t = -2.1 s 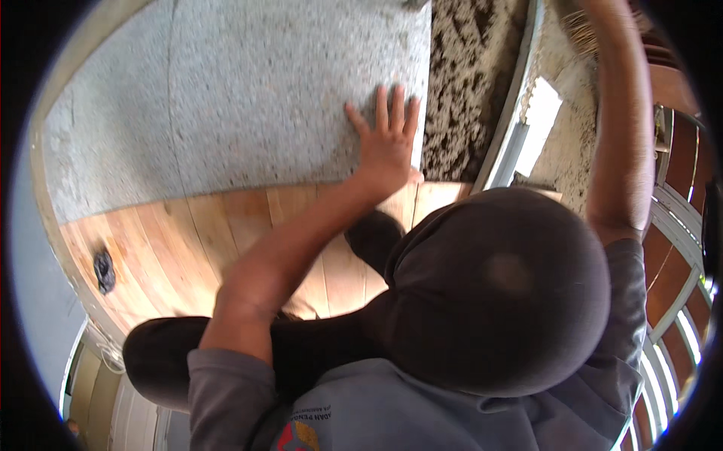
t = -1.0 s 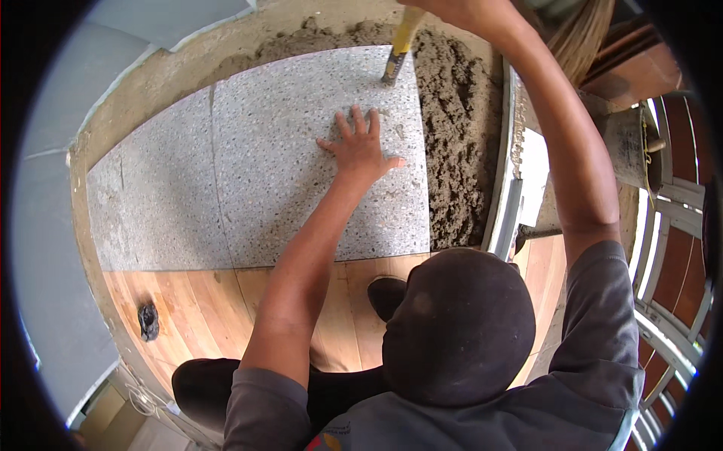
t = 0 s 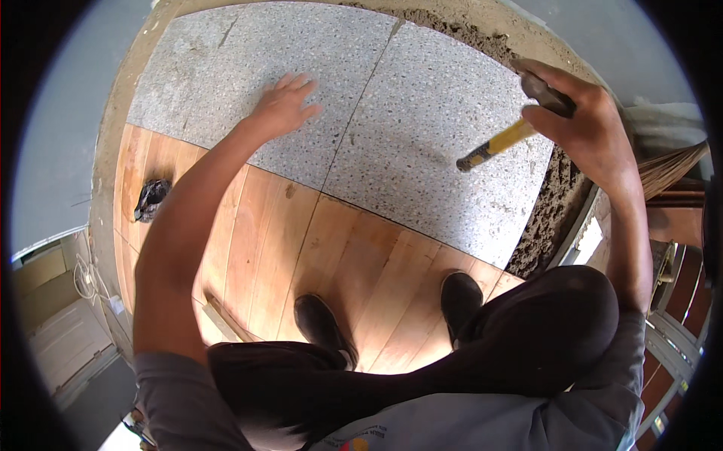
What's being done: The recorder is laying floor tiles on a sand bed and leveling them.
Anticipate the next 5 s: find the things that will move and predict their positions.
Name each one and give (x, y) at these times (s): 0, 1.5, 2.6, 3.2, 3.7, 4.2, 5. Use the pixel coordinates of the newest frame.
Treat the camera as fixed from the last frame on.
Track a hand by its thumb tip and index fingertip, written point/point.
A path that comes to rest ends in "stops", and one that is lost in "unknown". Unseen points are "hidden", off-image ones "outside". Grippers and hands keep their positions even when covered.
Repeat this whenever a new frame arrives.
hammer with yellow and black handle: (515, 134) (543, 287) (597, 316) (578, 316) (571, 299) (554, 319) (547, 359)
left hand: (317, 110)/(311, 82) (321, 173)/(320, 132) (332, 173)/(336, 148) (325, 194)/(331, 168) (325, 204)/(330, 176) (376, 117)/(373, 90) (410, 46)/(404, 27)
right hand: (534, 110)/(520, 62) (597, 306)/(616, 270) (634, 338)/(669, 294) (616, 333)/(647, 289) (615, 312)/(636, 264) (603, 340)/(629, 289) (568, 393)/(601, 347)

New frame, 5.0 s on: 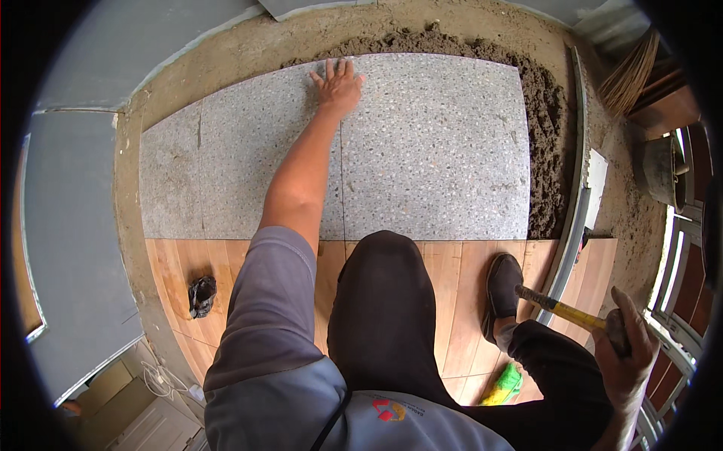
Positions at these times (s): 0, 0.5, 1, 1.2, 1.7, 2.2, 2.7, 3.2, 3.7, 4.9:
hammer with yellow and black handle: (574, 316) (576, 316) (583, 325) (590, 324) (582, 323) (560, 291) (552, 274) (532, 284) (538, 282) (530, 298)
left hand: (360, 76)/(346, 60) (405, 77)/(391, 56) (512, 102)/(509, 80) (495, 114)/(494, 86) (420, 137)/(413, 107) (324, 194)/(283, 172) (243, 205)/(214, 214) (240, 208)/(211, 213) (274, 206)/(236, 197) (249, 207)/(215, 206)
right hand: (604, 338)/(619, 290) (595, 342)/(612, 295) (590, 364)/(612, 314) (592, 366)/(615, 316) (607, 346)/(626, 302) (598, 294)/(603, 243) (596, 276)/(599, 224) (578, 287)/(582, 236) (582, 286)/(584, 234) (571, 302)/(578, 251)

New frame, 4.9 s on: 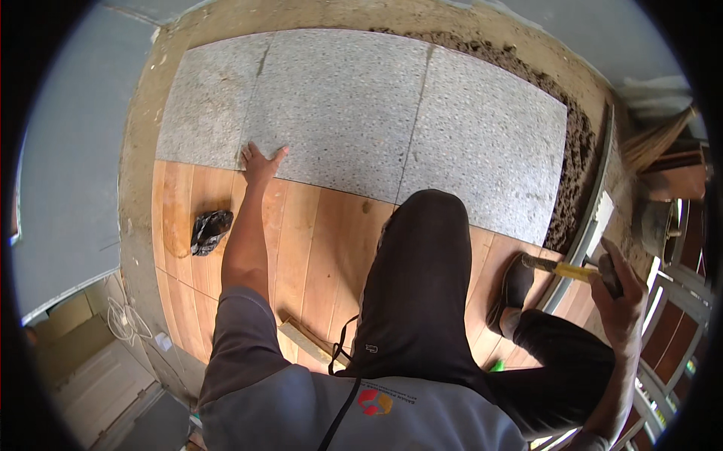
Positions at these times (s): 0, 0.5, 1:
left hand: (289, 151)/(250, 141) (360, 182)/(319, 152) (342, 189)/(293, 173)
right hand: (599, 278)/(609, 240) (601, 277)/(611, 237) (606, 262)/(610, 226)

